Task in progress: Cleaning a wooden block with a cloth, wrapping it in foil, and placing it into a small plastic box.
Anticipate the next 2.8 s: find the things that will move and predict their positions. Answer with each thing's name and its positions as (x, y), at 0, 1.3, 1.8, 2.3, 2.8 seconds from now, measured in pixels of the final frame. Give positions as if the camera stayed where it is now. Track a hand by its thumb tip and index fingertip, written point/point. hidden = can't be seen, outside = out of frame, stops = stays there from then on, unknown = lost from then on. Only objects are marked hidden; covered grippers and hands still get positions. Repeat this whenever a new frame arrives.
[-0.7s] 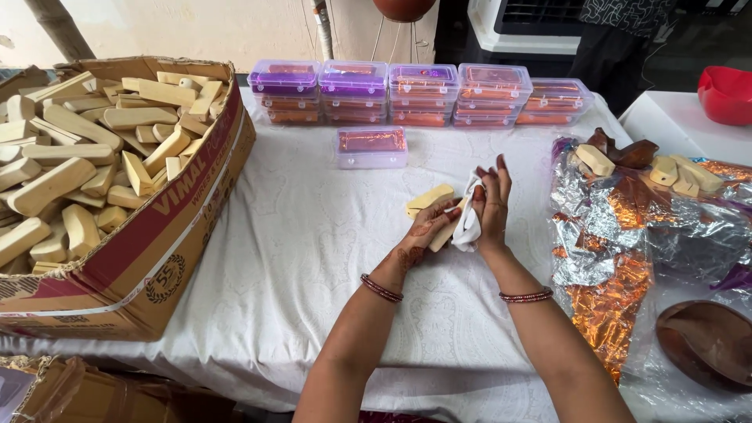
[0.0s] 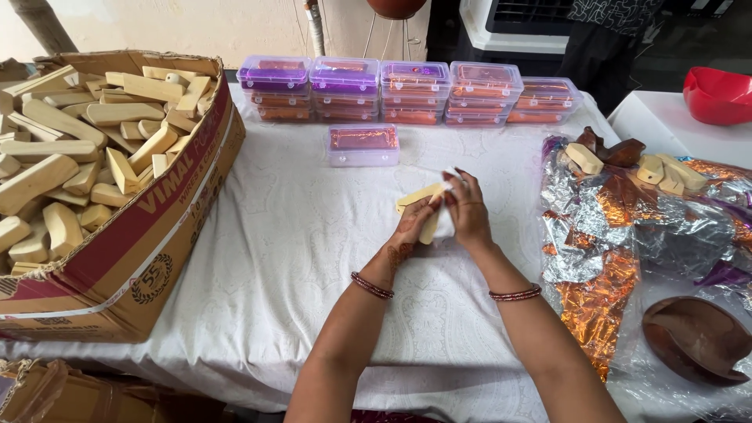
pale wooden block: (430, 223) (446, 223) (446, 223) (446, 223) hidden
pale wooden block: (418, 196) (431, 194) (409, 181) (434, 190) (429, 203)
left hand: (433, 201)/(437, 191) (428, 215)/(422, 189) (395, 190)/(401, 183) (412, 194)/(422, 188) (416, 199)/(428, 191)
right hand: (441, 198)/(439, 176) (461, 203)/(445, 188) (441, 217)/(448, 199) (409, 225)/(403, 209) (465, 194)/(470, 180)

